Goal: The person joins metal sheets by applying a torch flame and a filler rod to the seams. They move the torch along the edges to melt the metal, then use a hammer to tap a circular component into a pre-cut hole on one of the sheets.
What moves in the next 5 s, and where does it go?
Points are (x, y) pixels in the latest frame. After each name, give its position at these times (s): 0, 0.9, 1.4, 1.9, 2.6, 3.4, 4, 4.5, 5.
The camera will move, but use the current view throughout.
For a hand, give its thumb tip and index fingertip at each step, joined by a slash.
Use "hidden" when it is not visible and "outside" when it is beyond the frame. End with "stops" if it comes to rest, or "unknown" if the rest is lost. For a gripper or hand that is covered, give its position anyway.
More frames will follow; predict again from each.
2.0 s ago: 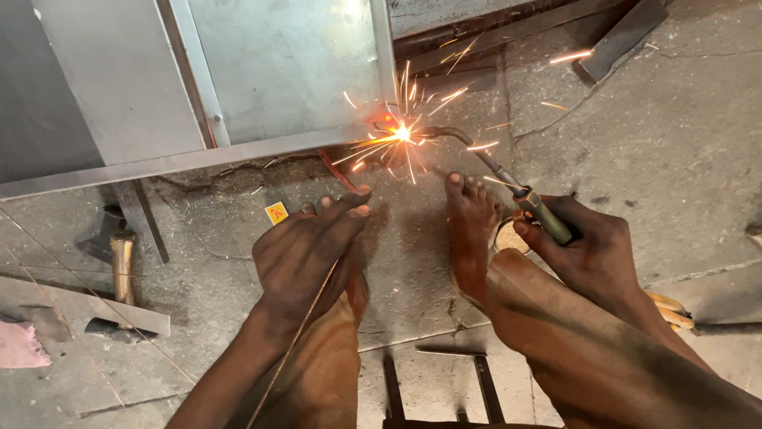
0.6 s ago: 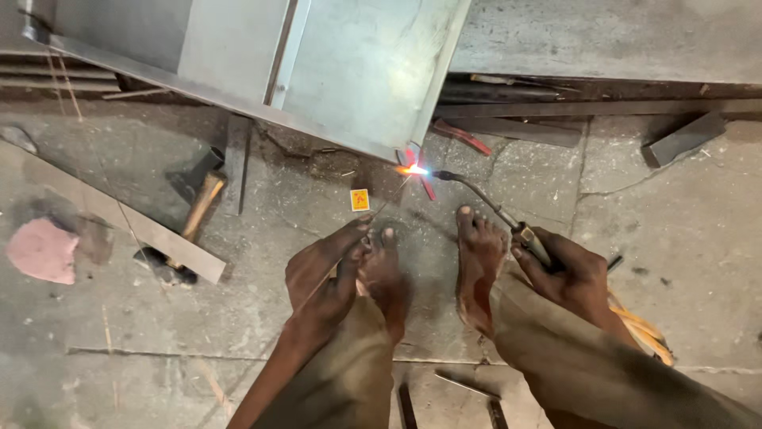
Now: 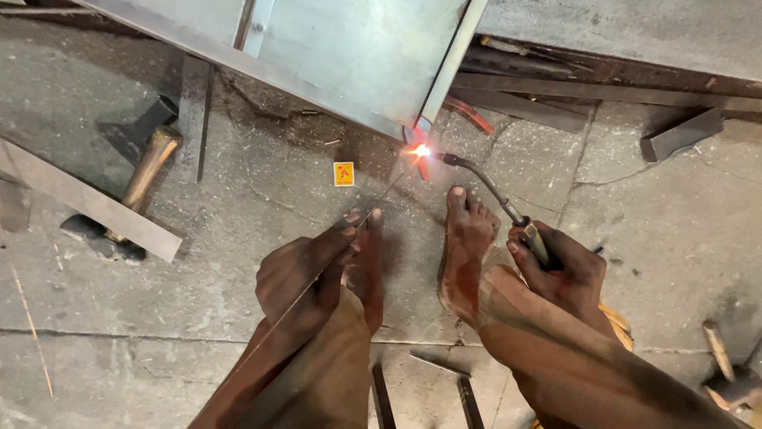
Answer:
left hand: (350, 246)/(346, 229) (352, 244)/(353, 229) (354, 243)/(353, 229) (353, 240)/(356, 228) (355, 238)/(356, 225) (358, 236)/(358, 221) (361, 233)/(358, 219) stops

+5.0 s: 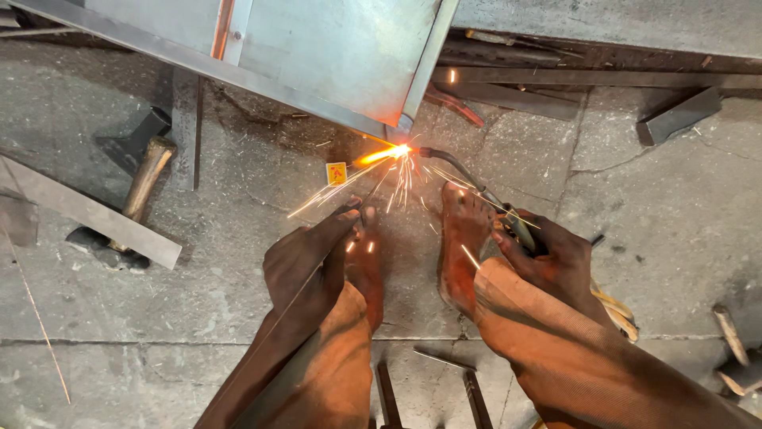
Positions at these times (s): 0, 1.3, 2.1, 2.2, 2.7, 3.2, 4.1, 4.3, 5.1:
gas welding torch: (504, 210) (498, 212) (499, 208) (500, 209) (507, 202) (709, 220) (646, 187) (637, 190) (614, 197)
thin filler rod: (305, 284) (303, 285) (300, 281) (303, 278) (156, 113) outside (159, 47) (250, 165) (279, 149)
rimmed sheet metal panel: (280, 42) (280, 42) (280, 42) (280, 42) (280, 42) outside outside outside outside
left hand: (353, 228)/(350, 214) (353, 226)/(352, 212) (346, 225)/(346, 212) (348, 222)/(348, 208) (294, 186)/(300, 180) outside (398, 72)/(395, 47) (420, 123)/(430, 100) (484, 114)/(493, 89)
right hand: (497, 234)/(510, 210) (493, 235)/(505, 213) (495, 233)/(505, 210) (495, 234)/(504, 211) (511, 229)/(522, 205) (673, 246)/(695, 231) (638, 230)/(648, 216) (620, 229)/(629, 226) (602, 234)/(609, 224)

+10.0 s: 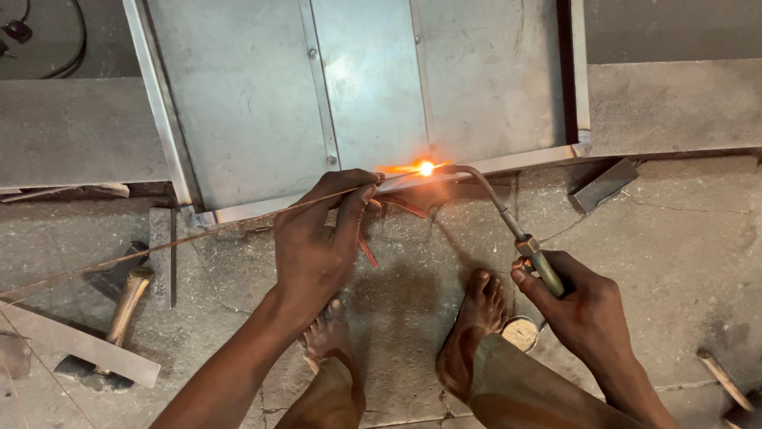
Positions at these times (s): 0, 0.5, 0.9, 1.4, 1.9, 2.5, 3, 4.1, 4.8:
gas welding torch: (525, 243) (525, 244) (526, 242) (540, 232) (587, 204) (684, 201) (654, 203) (550, 228) (545, 231)
thin filler rod: (220, 229) (220, 229) (219, 228) (212, 233) hidden hidden (279, 199) (236, 277) (235, 281)
left hand: (366, 191)/(373, 178) (365, 192)/(372, 179) (365, 194)/(371, 180) (365, 193)/(364, 172) (302, 344)/(297, 338) (308, 346)/(300, 337) (279, 322)/(260, 298) (339, 215)/(330, 195) (337, 215)/(334, 197)
right hand: (519, 277)/(529, 261) (519, 276)/(528, 261) (521, 275)/(530, 265) (535, 267)/(538, 258) (571, 233)/(573, 234) (663, 231)/(653, 236) (645, 236)/(642, 240) (548, 257)/(551, 251) (543, 261)/(544, 245)

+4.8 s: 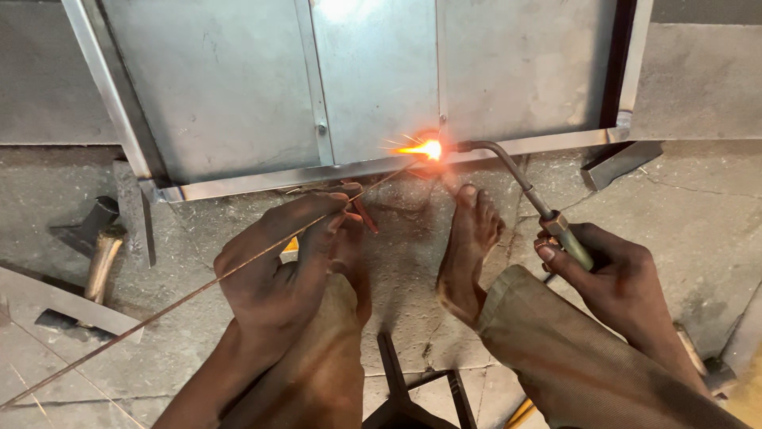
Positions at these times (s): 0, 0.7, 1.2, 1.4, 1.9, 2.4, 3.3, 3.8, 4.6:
thin filler rod: (219, 279) (219, 278) (218, 275) (219, 274) (219, 272) (219, 273) (220, 269) (215, 265) (215, 260)
left hand: (335, 217)/(332, 196) (334, 213)/(329, 196) (335, 213)/(330, 194) (333, 212)/(330, 194) (334, 213)/(330, 194) (333, 214)/(331, 193) (333, 213)/(331, 192) (328, 208)/(332, 191) (321, 205)/(324, 185)

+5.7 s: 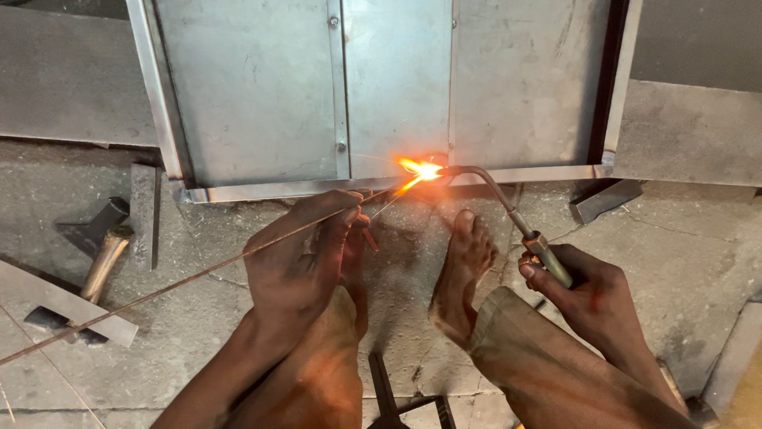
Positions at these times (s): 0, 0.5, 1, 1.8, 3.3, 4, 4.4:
gas welding torch: (535, 242) (530, 230) (510, 231) (506, 233) (527, 192) (576, 196) (634, 194)
thin filler rod: (232, 259) (154, 230) (150, 244) (153, 242) (216, 300) stops
wooden-handled hammer: (92, 288) (92, 288) (92, 288) (92, 288) (93, 294) outside (309, 230)
left hand: (348, 218)/(352, 201) (255, 196)/(251, 183) (278, 210)/(276, 196) (290, 208)/(290, 193) (73, 234)/(96, 249) (354, 235)/(342, 225) (314, 272)/(293, 267)
right hand: (528, 270)/(531, 260) (533, 264)/(539, 240) (510, 265)/(515, 248) (506, 267)/(511, 255) (504, 238)/(514, 235) (563, 226)/(572, 222) (610, 221)/(614, 223)

